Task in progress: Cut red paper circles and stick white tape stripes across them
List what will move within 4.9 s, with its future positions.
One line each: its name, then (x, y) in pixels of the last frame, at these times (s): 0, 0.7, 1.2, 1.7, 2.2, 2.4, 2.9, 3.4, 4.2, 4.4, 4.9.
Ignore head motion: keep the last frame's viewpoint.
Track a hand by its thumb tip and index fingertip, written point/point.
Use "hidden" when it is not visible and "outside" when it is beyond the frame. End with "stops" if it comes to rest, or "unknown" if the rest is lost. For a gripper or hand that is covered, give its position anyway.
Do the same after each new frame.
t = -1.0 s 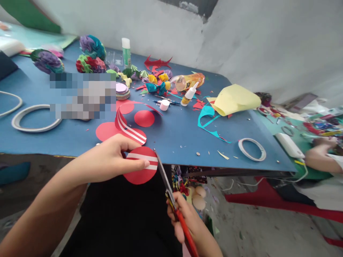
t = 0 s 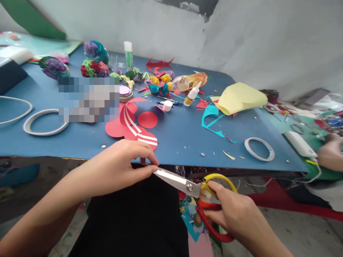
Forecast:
red and yellow handled scissors: (197, 190) (193, 189) (197, 193) (201, 193) (203, 192) stops
single red paper circle with white tape stripes: (146, 141) (146, 141) (146, 141) (146, 141) (146, 141) (146, 141) (146, 141) (146, 141) (146, 141) (153, 144) (152, 145)
left hand: (157, 166)/(156, 169) (144, 140)/(142, 148) (146, 145)/(145, 142) (150, 140)/(148, 142) (158, 177)/(159, 179) (156, 174)/(157, 179) (158, 175)/(158, 178) (157, 176)/(157, 179) (150, 139)/(145, 144) (151, 145)/(148, 147) (147, 144)/(147, 151)
right hand: (206, 206)/(204, 184) (205, 196)/(200, 184) (207, 205)/(207, 186) (214, 203)/(216, 182) (220, 203)/(221, 183) (220, 201)/(221, 183) (232, 199)/(225, 180) (230, 200)/(223, 180) (225, 202)/(223, 184) (226, 199)/(224, 184) (222, 199)/(222, 184)

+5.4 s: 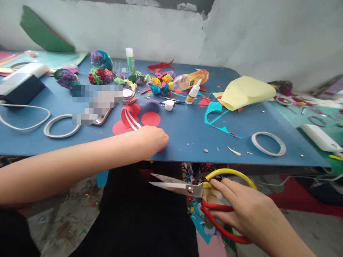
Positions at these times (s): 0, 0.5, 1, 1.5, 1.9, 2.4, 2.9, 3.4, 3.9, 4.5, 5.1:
left hand: (150, 145)/(158, 148) (156, 143)/(154, 140) (153, 145)/(155, 143) (151, 143)/(152, 148) (153, 146)/(151, 146) (154, 149)/(155, 149) (154, 146)/(154, 149) (155, 149)/(153, 144) (155, 146)/(151, 150) (151, 144)/(153, 146) (149, 131)/(143, 133)
right hand: (213, 200)/(211, 182) (217, 199)/(212, 183) (213, 201)/(209, 182) (213, 199)/(209, 182) (213, 199)/(210, 183) (215, 199)/(209, 183) (215, 198)/(209, 183) (215, 199)/(209, 182) (213, 199)/(208, 183) (214, 201)/(211, 184) (217, 206)/(210, 186)

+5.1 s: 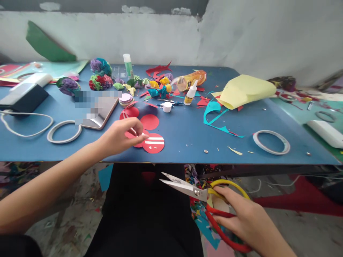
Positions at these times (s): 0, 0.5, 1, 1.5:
red and yellow handled scissors: (203, 195) (199, 198) (191, 195) (183, 191)
left hand: (146, 134)/(141, 136) (146, 121)/(142, 123) (148, 150)/(152, 134) (149, 148)/(154, 136)
right hand: (220, 208)/(212, 187) (201, 221)/(193, 193) unknown

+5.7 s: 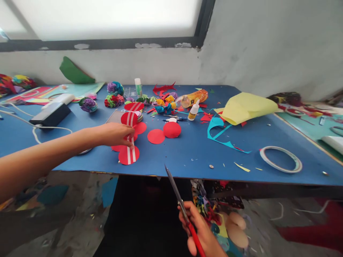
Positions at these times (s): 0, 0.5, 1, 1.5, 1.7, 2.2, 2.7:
red and yellow handled scissors: (184, 211) (183, 210) (183, 210) (210, 184) (207, 180) (219, 181) (216, 188)
chain of red paper circles joined by white tape: (130, 127) (129, 130) (138, 137) (172, 169) (176, 175) (185, 176) (183, 183)
plain red paper circle: (119, 146) (120, 144) (124, 139) (155, 175) (157, 182) (151, 176) (151, 141)
left hand: (132, 144)/(129, 139) (117, 147)/(110, 149) (121, 140)/(117, 135) (158, 179)/(152, 162) (161, 183)/(155, 169) (152, 174)/(147, 163) (127, 129)/(119, 122)
right hand: (176, 226)/(176, 213) (174, 225)/(176, 211) (175, 225)/(176, 210) (184, 196)/(184, 188) (179, 190)/(182, 186) (184, 186)/(192, 186) (183, 196)/(189, 197)

